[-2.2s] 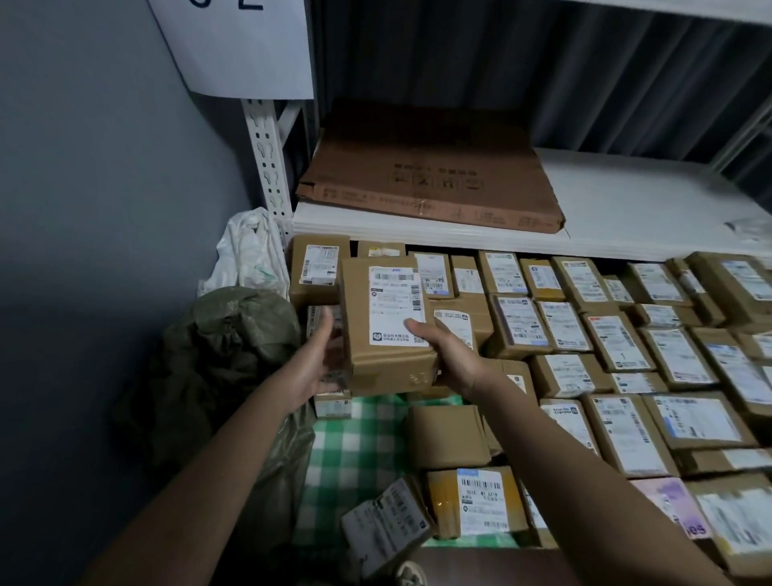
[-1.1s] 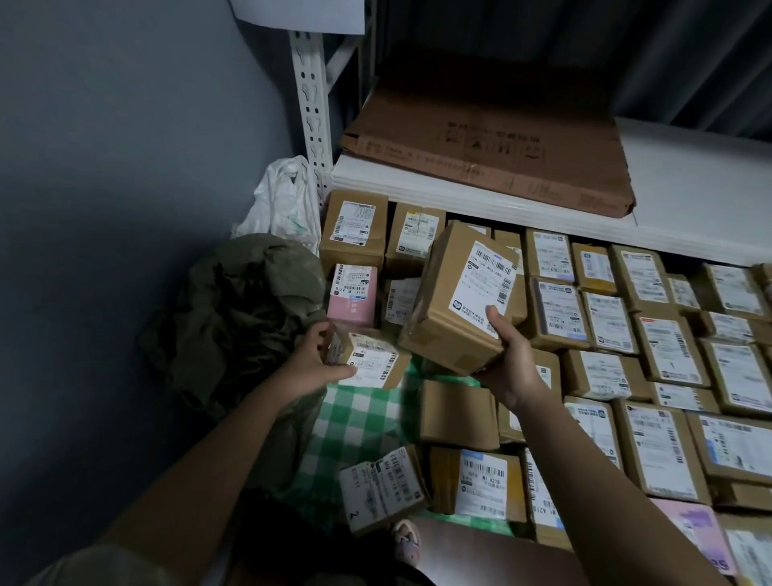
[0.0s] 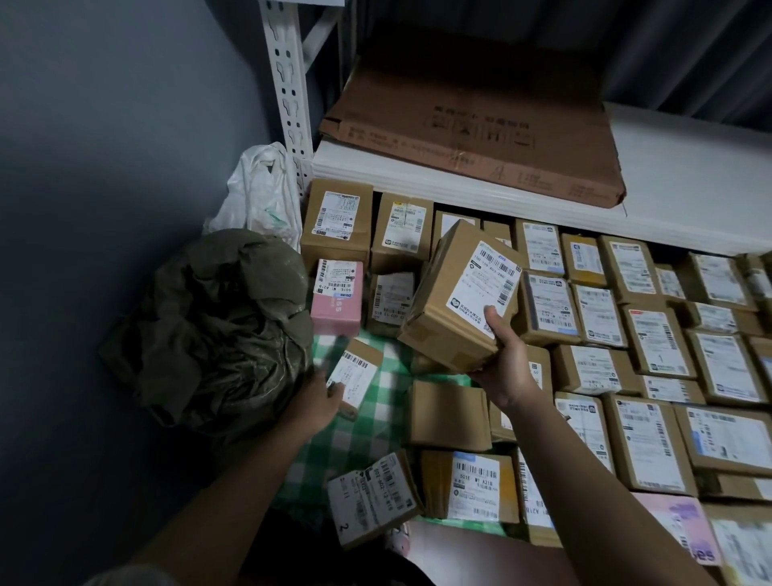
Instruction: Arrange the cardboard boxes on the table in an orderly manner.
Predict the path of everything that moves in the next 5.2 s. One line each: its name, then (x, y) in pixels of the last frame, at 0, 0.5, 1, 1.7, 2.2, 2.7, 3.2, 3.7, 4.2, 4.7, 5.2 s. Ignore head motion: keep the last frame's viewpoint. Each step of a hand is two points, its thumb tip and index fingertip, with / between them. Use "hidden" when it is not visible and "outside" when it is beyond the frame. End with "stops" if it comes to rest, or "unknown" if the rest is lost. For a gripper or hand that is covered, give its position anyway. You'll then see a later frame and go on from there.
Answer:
tall brown cardboard box with white label: (463, 296) (424, 325) (373, 359) (370, 361) (368, 376) (361, 374) (370, 371) (378, 369) (383, 372) (384, 380) (384, 380)
small narrow cardboard box: (353, 377) (348, 361) (320, 358) (318, 352) (314, 352) (310, 350) (317, 364) stops
medium cardboard box with wide white label: (449, 416) (449, 416) (449, 416) (449, 416) (449, 416) (449, 416) (449, 416) (449, 416) (456, 414) (480, 386) (494, 383)
left hand: (342, 380)/(327, 373) (364, 385)/(328, 361) (314, 383)/(303, 354) (324, 389)/(330, 349) (311, 396)/(321, 353) (308, 392)/(316, 349) (344, 410)/(347, 347) (372, 428)/(370, 359) (376, 423)/(377, 362) (422, 411)/(394, 344) (454, 401)/(450, 322)
right hand: (486, 308)/(471, 309) (444, 326)/(440, 322) (392, 344)/(411, 346) (387, 344)/(404, 346) (379, 351)/(405, 351) (363, 349)/(386, 357) (382, 365)/(393, 358) (390, 387)/(406, 350) (456, 446)/(446, 370) (482, 414)/(476, 334) (514, 357)/(481, 355)

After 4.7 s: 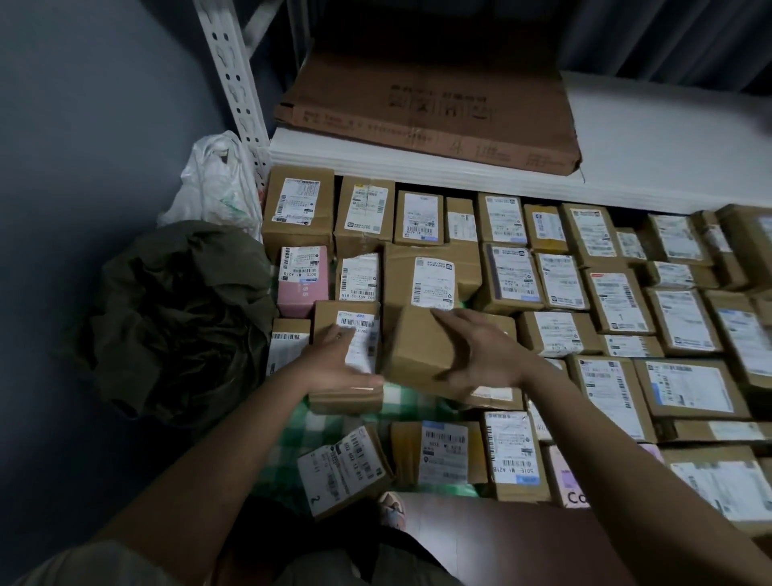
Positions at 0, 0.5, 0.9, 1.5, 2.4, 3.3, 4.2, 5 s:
medium cardboard box with wide white label: (428, 350) (429, 340) (418, 336) (449, 350) (422, 369) stops
cardboard box with yellow tape: (438, 453) (438, 453) (438, 453) (438, 453) (438, 453) (438, 453) (425, 430) (433, 435)
cardboard box with label marked 2: (344, 471) (344, 471) (344, 471) (344, 471) (344, 471) (344, 471) (344, 471) (329, 461)
left hand: (384, 383)/(357, 322) (406, 368)/(403, 293) (411, 316)/(371, 282) (407, 308)/(400, 321) (369, 381)/(366, 340) (393, 391)/(385, 346) (360, 399)/(365, 348) (319, 452)/(287, 433)
right hand: (441, 380)/(434, 305) (459, 320)/(436, 324) (454, 300)/(416, 328) (465, 340)/(460, 338) (441, 355)/(450, 361) (437, 379)/(450, 351) (423, 460)/(407, 401) (350, 440)/(361, 422)

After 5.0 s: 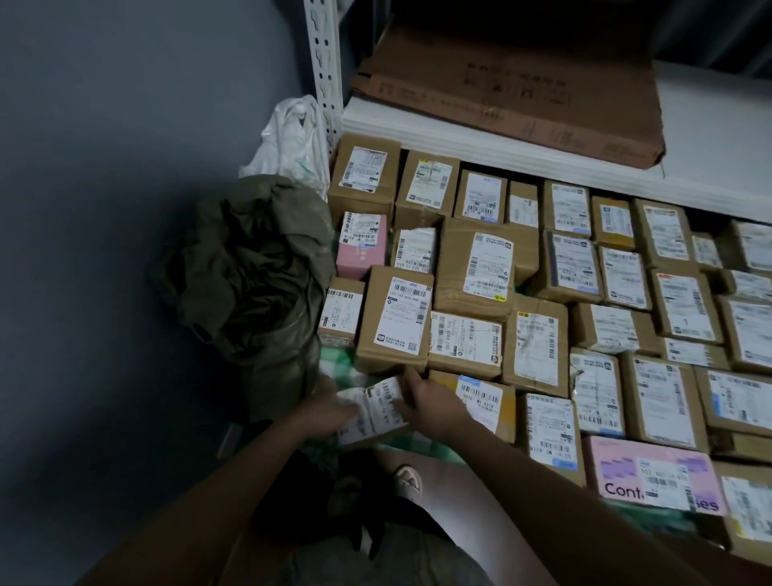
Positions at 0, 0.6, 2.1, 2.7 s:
cardboard box with label marked 2: (373, 412) (369, 395) (474, 423) (474, 423)
left hand: (364, 404)/(333, 385) (339, 396)/(345, 369) (762, 491)/(757, 433) (770, 468)/(770, 433)
right hand: (394, 397)/(405, 383) (404, 406)/(408, 390) outside/(771, 515) outside/(769, 507)

